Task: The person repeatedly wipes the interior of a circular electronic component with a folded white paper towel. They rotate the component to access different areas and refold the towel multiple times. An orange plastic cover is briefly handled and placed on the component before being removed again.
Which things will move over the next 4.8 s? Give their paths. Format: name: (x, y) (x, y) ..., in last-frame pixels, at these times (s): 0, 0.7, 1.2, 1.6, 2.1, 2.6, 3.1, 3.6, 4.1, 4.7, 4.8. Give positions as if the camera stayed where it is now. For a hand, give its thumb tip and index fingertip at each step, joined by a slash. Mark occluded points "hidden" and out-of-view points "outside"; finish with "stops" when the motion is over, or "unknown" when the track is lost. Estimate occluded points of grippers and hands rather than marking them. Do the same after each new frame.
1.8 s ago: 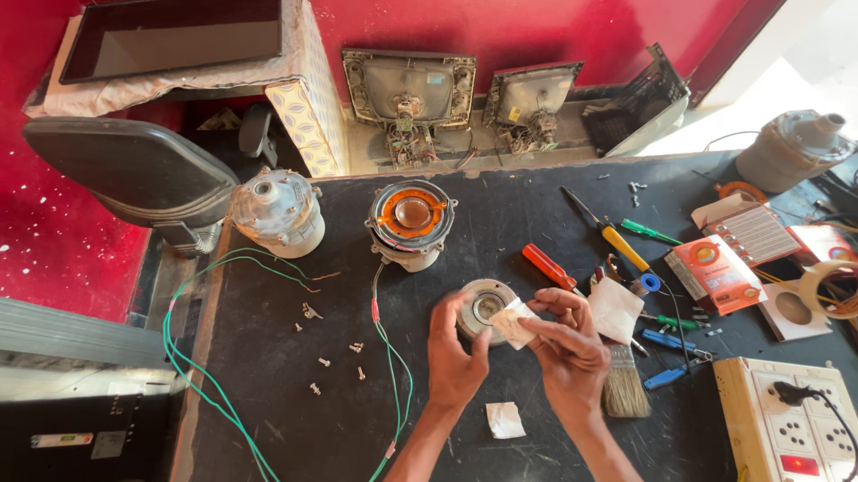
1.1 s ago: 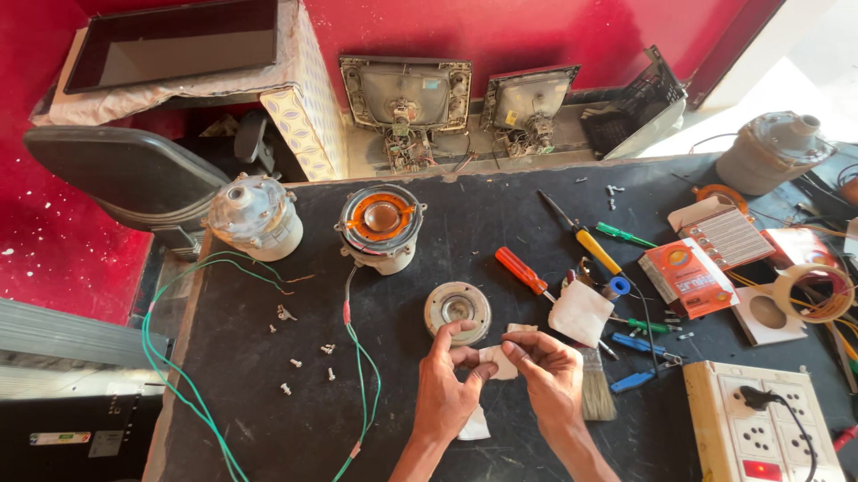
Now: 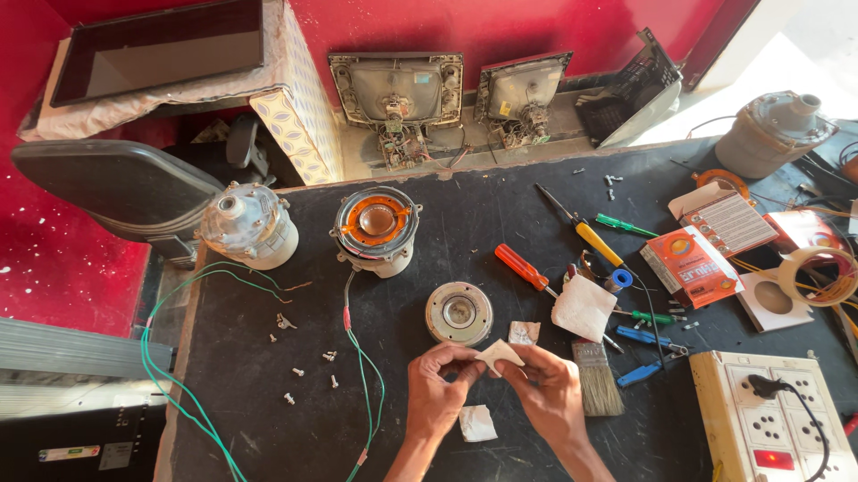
folded white paper towel: (500, 356) (490, 367) (489, 310) (467, 299) (458, 298) (459, 298) (461, 298) (463, 298) (464, 304) hidden hidden
left hand: (485, 364)/(485, 356) (477, 357)/(479, 351) (471, 341)/(421, 296) (476, 348)/(418, 292) (475, 346)/(417, 291) (475, 348)/(415, 290) (475, 348)/(420, 291) stops
right hand: (500, 366)/(498, 349) (490, 358)/(488, 348) (478, 313)/(479, 304) (468, 300)/(465, 291) (461, 298)/(456, 291) (459, 299)/(450, 296) (464, 301)/(454, 296) (476, 300)/(472, 300) (470, 305)/(463, 289) (482, 335)/(473, 326) (466, 335)/(459, 326)

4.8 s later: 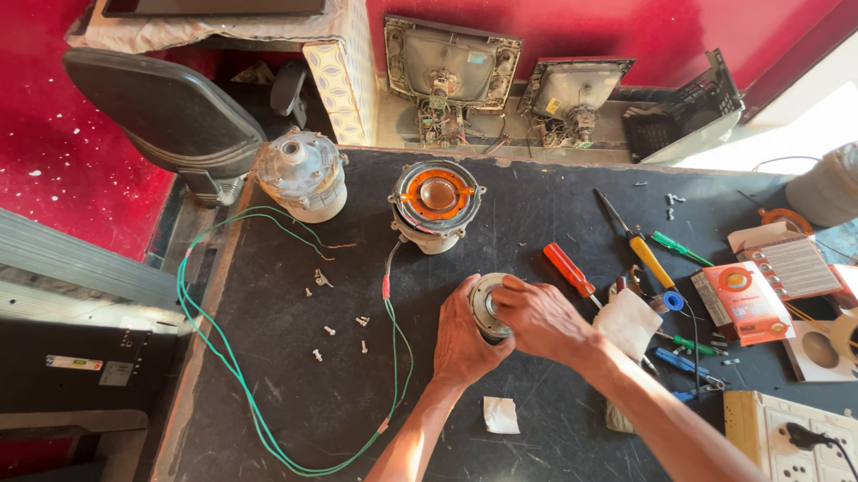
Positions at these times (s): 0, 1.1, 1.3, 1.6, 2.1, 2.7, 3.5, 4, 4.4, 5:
folded white paper towel: hidden (494, 303) (499, 302) (505, 301) (515, 299) (521, 302) (529, 305) hidden hidden hidden
right hand: (512, 327)/(506, 317) (517, 298)/(497, 279) (515, 316)/(495, 311) (509, 305)/(504, 299) (525, 302)/(517, 300) (525, 312)/(515, 312) (520, 304)/(523, 299) (533, 329)/(521, 316) (500, 320)/(499, 314) (515, 325)/(493, 306)

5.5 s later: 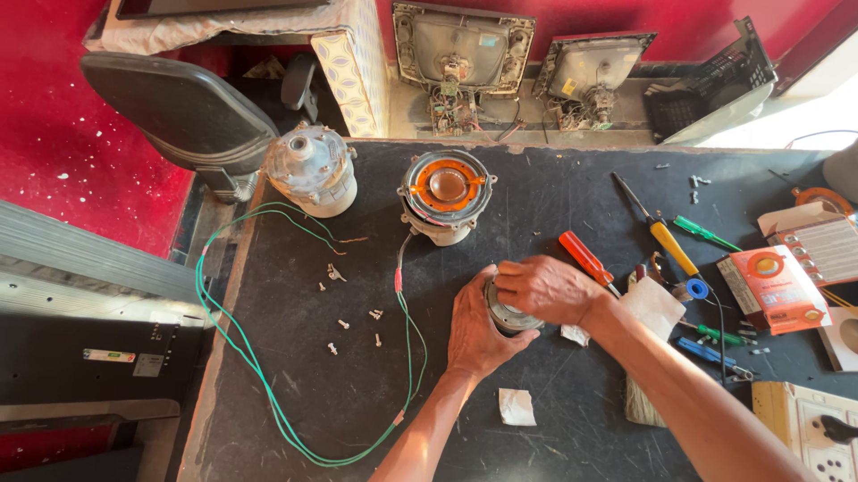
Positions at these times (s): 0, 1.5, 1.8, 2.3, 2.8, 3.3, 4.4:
folded white paper towel: hidden (555, 315) (549, 343) (540, 351) (533, 339) (536, 337) (545, 350)
left hand: (534, 335)/(490, 267) (518, 318)/(499, 276) (535, 338)/(539, 317) (529, 347)/(536, 327) (524, 328)/(526, 324) (538, 351)/(535, 328) (539, 349)/(537, 330)
right hand: (515, 305)/(518, 298) (575, 316)/(558, 315) (564, 341)/(554, 344) (561, 343)/(545, 357) (548, 348)/(534, 346) (551, 349)/(540, 344) (551, 349)/(552, 330)

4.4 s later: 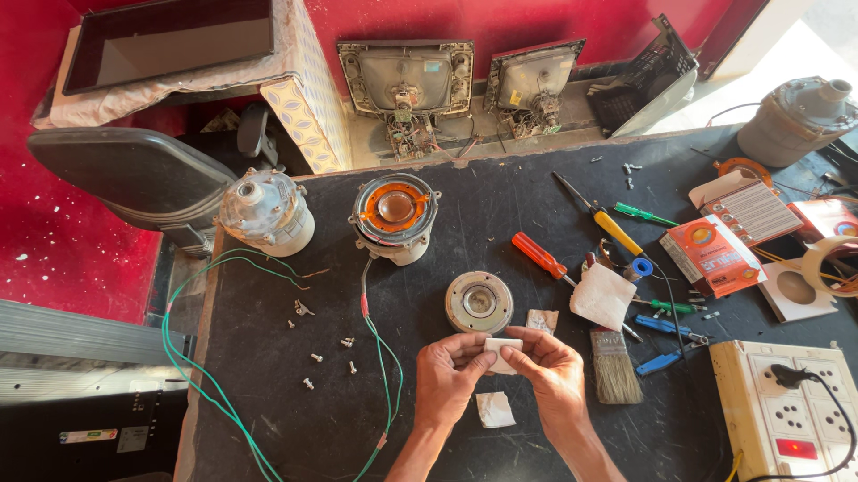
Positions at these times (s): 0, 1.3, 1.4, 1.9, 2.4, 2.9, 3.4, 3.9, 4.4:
folded white paper towel: (503, 353) (501, 369) (504, 368) (504, 351) (497, 346) (499, 349) (502, 350) (504, 350) (506, 332)
left hand: (496, 354)/(493, 335) (496, 349)/(497, 349) (496, 350)/(499, 347) (497, 357)/(496, 343) (491, 361)/(493, 337) (496, 359)/(490, 332) (498, 354)/(499, 350) (510, 365)/(506, 355) (498, 356)/(465, 325)
right hand: (507, 352)/(507, 334) (501, 351)/(499, 351) (503, 348)/(501, 349) (508, 343)/(504, 336) (507, 342)/(498, 329) (511, 338)/(499, 333) (501, 345)/(498, 339) (508, 338)/(502, 344) (504, 308)/(498, 314)

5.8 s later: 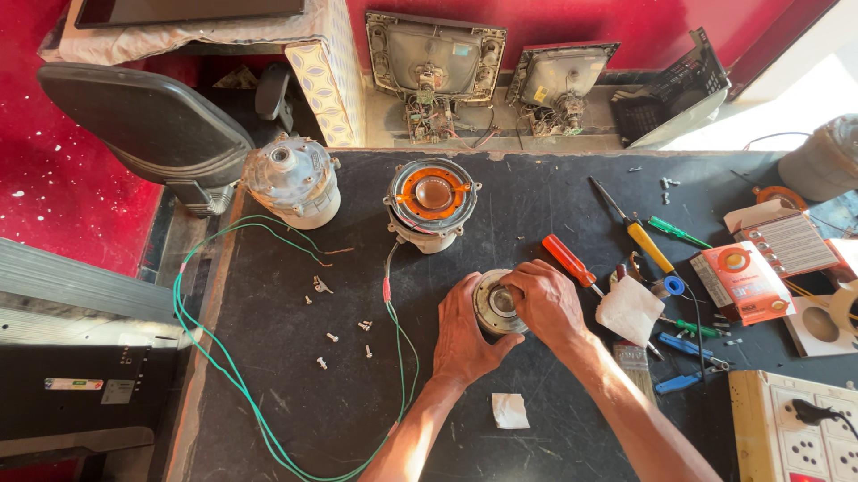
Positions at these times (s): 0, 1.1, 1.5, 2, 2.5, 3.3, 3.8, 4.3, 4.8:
folded white paper towel: hidden hidden hidden hidden hidden hidden hidden (529, 304) (563, 276)
right hand: (513, 289)/(507, 282) (516, 282)/(515, 281) (541, 309)/(516, 299) (531, 321)/(531, 315) (495, 300)/(494, 298) (500, 310)/(496, 301) (531, 297)/(527, 296) (535, 299)/(531, 299) (577, 275)/(575, 273)

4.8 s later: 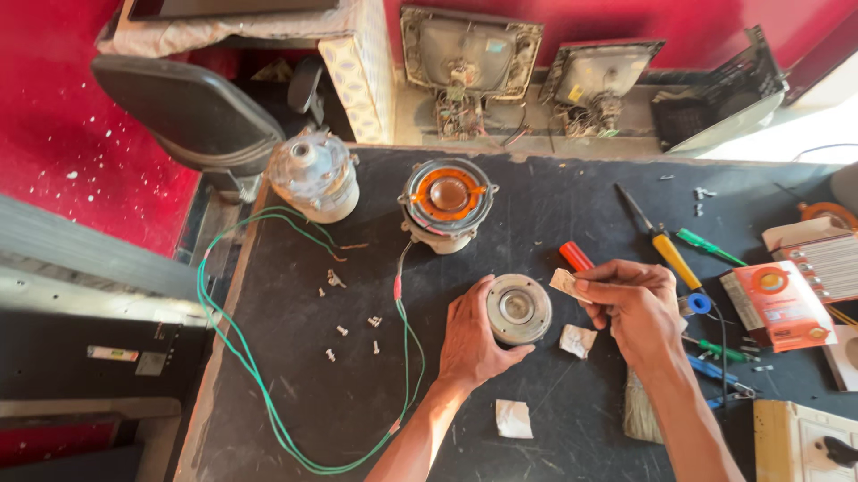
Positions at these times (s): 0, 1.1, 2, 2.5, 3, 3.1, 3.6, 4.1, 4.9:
round metal speaker magnet: (517, 308) (626, 364) (640, 353) (624, 342) (616, 358) (584, 349) (502, 309) (504, 288) (510, 294)
folded white paper towel: (568, 284) (671, 333) (700, 372) (699, 376) (619, 345) (605, 339) (538, 313) (534, 360) (548, 363)
orange and white cardboard box: (778, 305) (778, 305) (778, 305) (778, 305) (778, 305) (778, 305) (778, 305) (778, 305) (825, 264)
left hand: (530, 349)/(493, 275) (601, 361)/(536, 294) (556, 350)/(508, 300) (567, 348)/(526, 299) (567, 355)/(527, 292) (562, 351)/(515, 279) (527, 348)/(479, 272) (523, 324)/(487, 253) (527, 330)/(497, 261)
right hand: (582, 283)/(581, 281) (688, 353)/(697, 334) (712, 367)/(723, 355) (724, 355)/(727, 343) (659, 334)/(657, 327) (645, 333)/(642, 326) (550, 315)/(548, 314) (540, 361)/(551, 340) (845, 271)/(805, 277)

